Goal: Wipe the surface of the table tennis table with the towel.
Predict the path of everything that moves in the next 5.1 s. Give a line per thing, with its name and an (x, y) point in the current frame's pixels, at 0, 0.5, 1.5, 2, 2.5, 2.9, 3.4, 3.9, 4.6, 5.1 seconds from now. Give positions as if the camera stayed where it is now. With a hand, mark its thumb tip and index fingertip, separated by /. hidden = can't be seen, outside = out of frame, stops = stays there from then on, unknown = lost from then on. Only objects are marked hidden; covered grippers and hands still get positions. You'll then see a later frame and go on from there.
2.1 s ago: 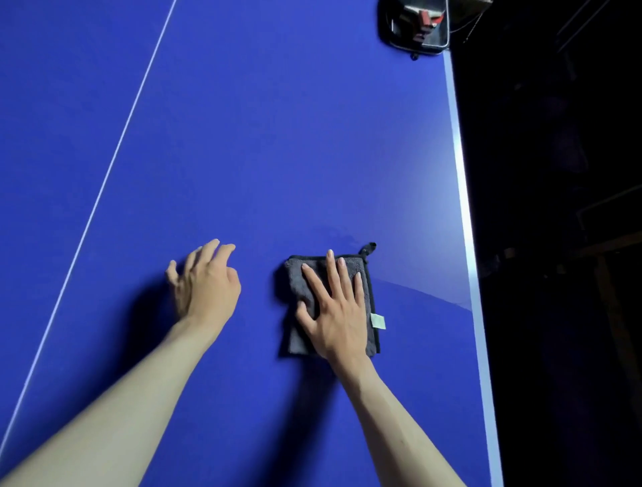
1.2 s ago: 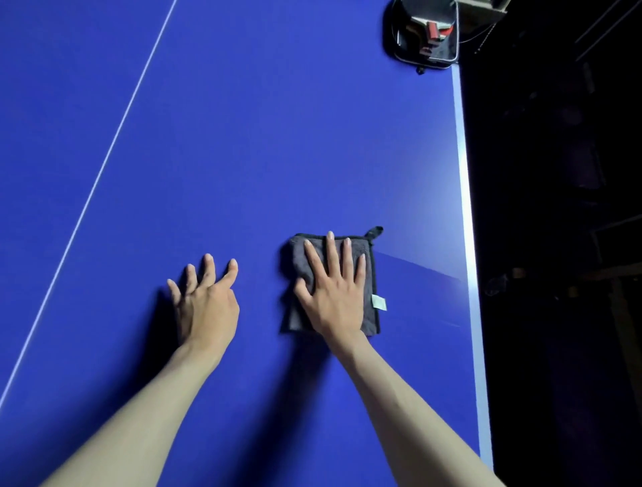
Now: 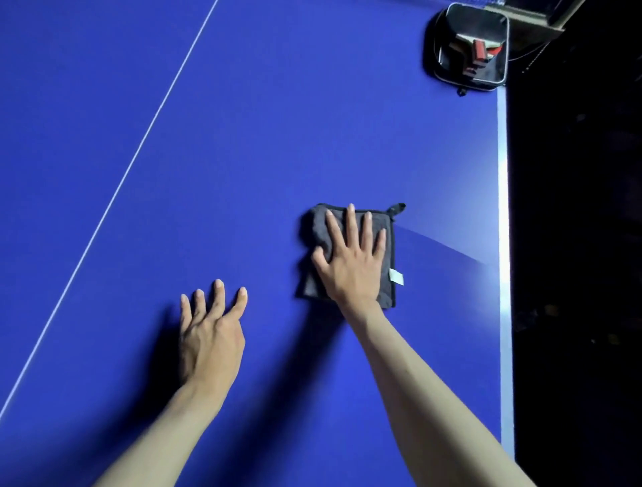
dark gray folded towel: (351, 256) (416, 266) (346, 255) (169, 205) (192, 214) (285, 261) (130, 246) (262, 324) (201, 334) (195, 357)
left hand: (218, 328)/(231, 295) (214, 333)/(232, 296) (204, 310)/(220, 300) (13, 270)/(40, 250) (33, 286)/(47, 258) (28, 284)/(45, 256) (24, 284)/(43, 256) (29, 285)/(43, 257) (28, 287)/(44, 257) (25, 286)/(52, 261)
right hand: (321, 248)/(333, 213) (390, 258)/(404, 226) (318, 243)/(337, 212) (139, 197)/(159, 167) (163, 206)/(183, 175) (261, 239)/(293, 216) (100, 235)/(120, 206) (238, 296)/(277, 276) (179, 320)/(201, 286) (170, 337)/(205, 306)

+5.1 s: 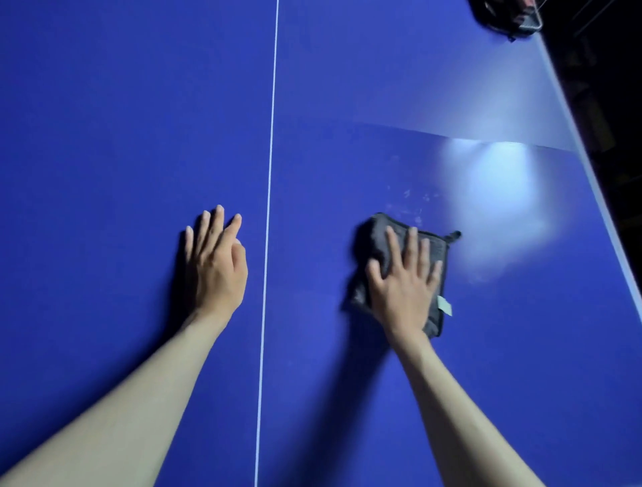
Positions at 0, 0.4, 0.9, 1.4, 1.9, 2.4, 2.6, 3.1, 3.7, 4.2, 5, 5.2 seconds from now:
dark gray folded towel: (404, 275) (277, 323) (443, 338) (279, 374) (486, 402) (295, 449) (363, 451) (460, 466) outside outside outside (394, 482)
left hand: (230, 242)/(234, 219) (208, 232)/(224, 217) (206, 316)/(226, 306) (198, 344)/(217, 325) (217, 371)/(243, 342) (225, 369)/(244, 341) (226, 364)/(243, 343) (226, 372)/(246, 347) (217, 367)/(246, 339) (221, 367)/(248, 339) (232, 360)/(256, 347) (303, 371)/(327, 348)
right hand: (375, 264)/(393, 234) (248, 325)/(253, 283) (412, 322)/(435, 291) (245, 374)/(258, 326) (460, 387)/(480, 351) (259, 454)/(278, 399) (332, 452)/(347, 399) (427, 446)/(454, 407) outside (344, 482)/(355, 428) outside/(288, 454) outside/(366, 440)

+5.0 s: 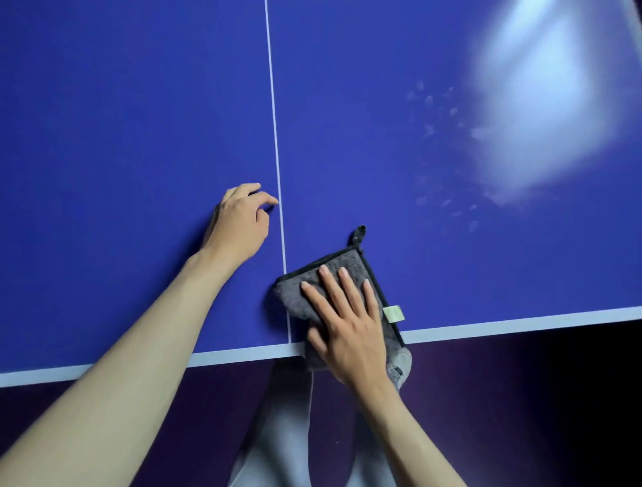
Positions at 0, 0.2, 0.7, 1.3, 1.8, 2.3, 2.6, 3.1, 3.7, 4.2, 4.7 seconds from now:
dark gray folded towel: (340, 311) (405, 302) (556, 283) (479, 272) (350, 220) (313, 103) (304, 34) (313, 179) (306, 120) (316, 277) (376, 276)
left hand: (255, 210)/(275, 203) (315, 214)/(336, 198) (364, 233)/(375, 205) (366, 223)/(378, 200) (258, 172)/(261, 138) (249, 155)/(249, 130) (249, 160)/(252, 131) (249, 157)/(251, 132) stops
right hand: (318, 325)/(311, 282) (382, 315)/(378, 271) (526, 293)/(535, 248) (449, 271)/(464, 230) (322, 221)/(332, 180) (284, 96)/(293, 68) (273, 25)/(283, 3) (288, 180)/(296, 148) (281, 112)/(290, 85) (290, 277)/(298, 243) (351, 277)/(361, 240)

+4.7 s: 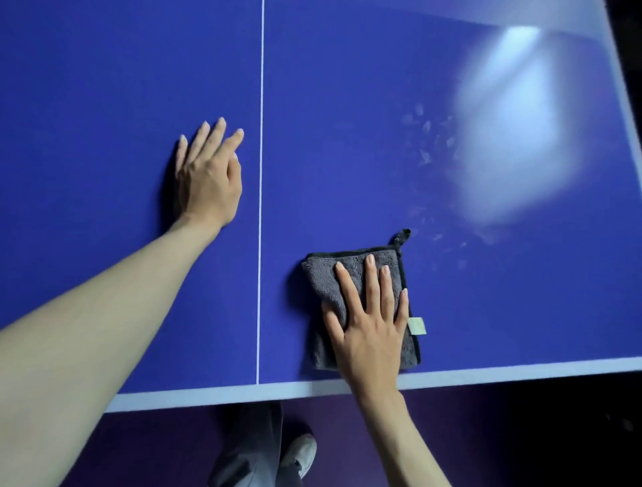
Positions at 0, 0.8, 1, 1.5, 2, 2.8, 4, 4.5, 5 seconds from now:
dark gray folded towel: (361, 309) (346, 38) (349, 32) (351, 185) (377, 59) (408, 161) (431, 66) (458, 180) (467, 66)
left hand: (228, 154)/(236, 132) (232, 160)/(235, 135) (233, 159)/(236, 136) (231, 157)/(233, 134) (232, 158)/(234, 134) (239, 149)/(234, 127) (365, 124)/(347, 89) (395, 113)/(382, 100) (399, 122)/(384, 93)
right hand: (333, 308)/(348, 268) (316, 28)/(335, 3) (322, 25)/(337, 1) (326, 190)/(343, 152) (349, 51)/(366, 26) (382, 158)/(399, 125) (412, 66)/(419, 35) (435, 179)/(451, 143) (447, 60)/(461, 33)

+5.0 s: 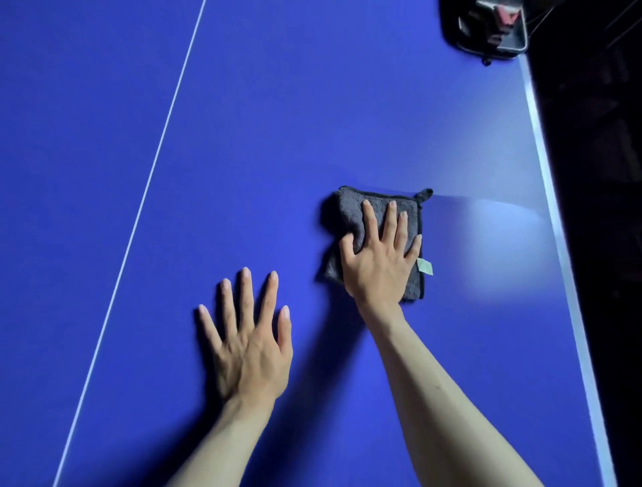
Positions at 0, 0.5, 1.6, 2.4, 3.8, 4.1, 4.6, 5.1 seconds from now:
dark gray folded towel: (378, 244) (388, 259) (432, 223) (458, 384) (496, 293) (515, 396) (526, 300) (521, 230)
left hand: (279, 315)/(265, 280) (282, 312)/(265, 277) (351, 312)/(338, 278) (348, 307)/(345, 283) (404, 306)/(393, 273) (418, 316)/(424, 281) (459, 311)/(455, 276) (456, 311)/(453, 275)
right hand: (354, 237)/(374, 207) (366, 256)/(381, 222) (411, 218)/(429, 186) (436, 380)/(457, 341) (472, 288)/(484, 255) (485, 388)/(505, 352) (501, 291)/(518, 260) (499, 221)/(511, 194)

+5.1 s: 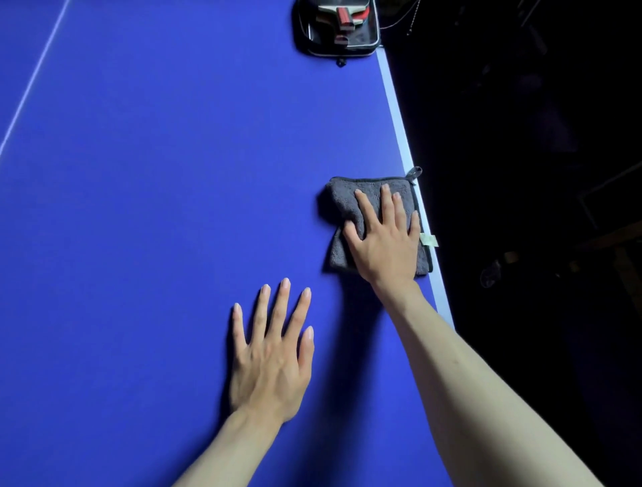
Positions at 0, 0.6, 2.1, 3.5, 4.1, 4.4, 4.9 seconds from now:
dark gray folded towel: (379, 227) (408, 351) outside (387, 405) outside outside outside
left hand: (304, 331)/(299, 291) (305, 331)/(300, 293) outside outside outside outside outside
right hand: (351, 222)/(363, 191) (380, 346)/(394, 309) outside (349, 396)/(366, 347) outside/(341, 482) outside outside/(295, 480)

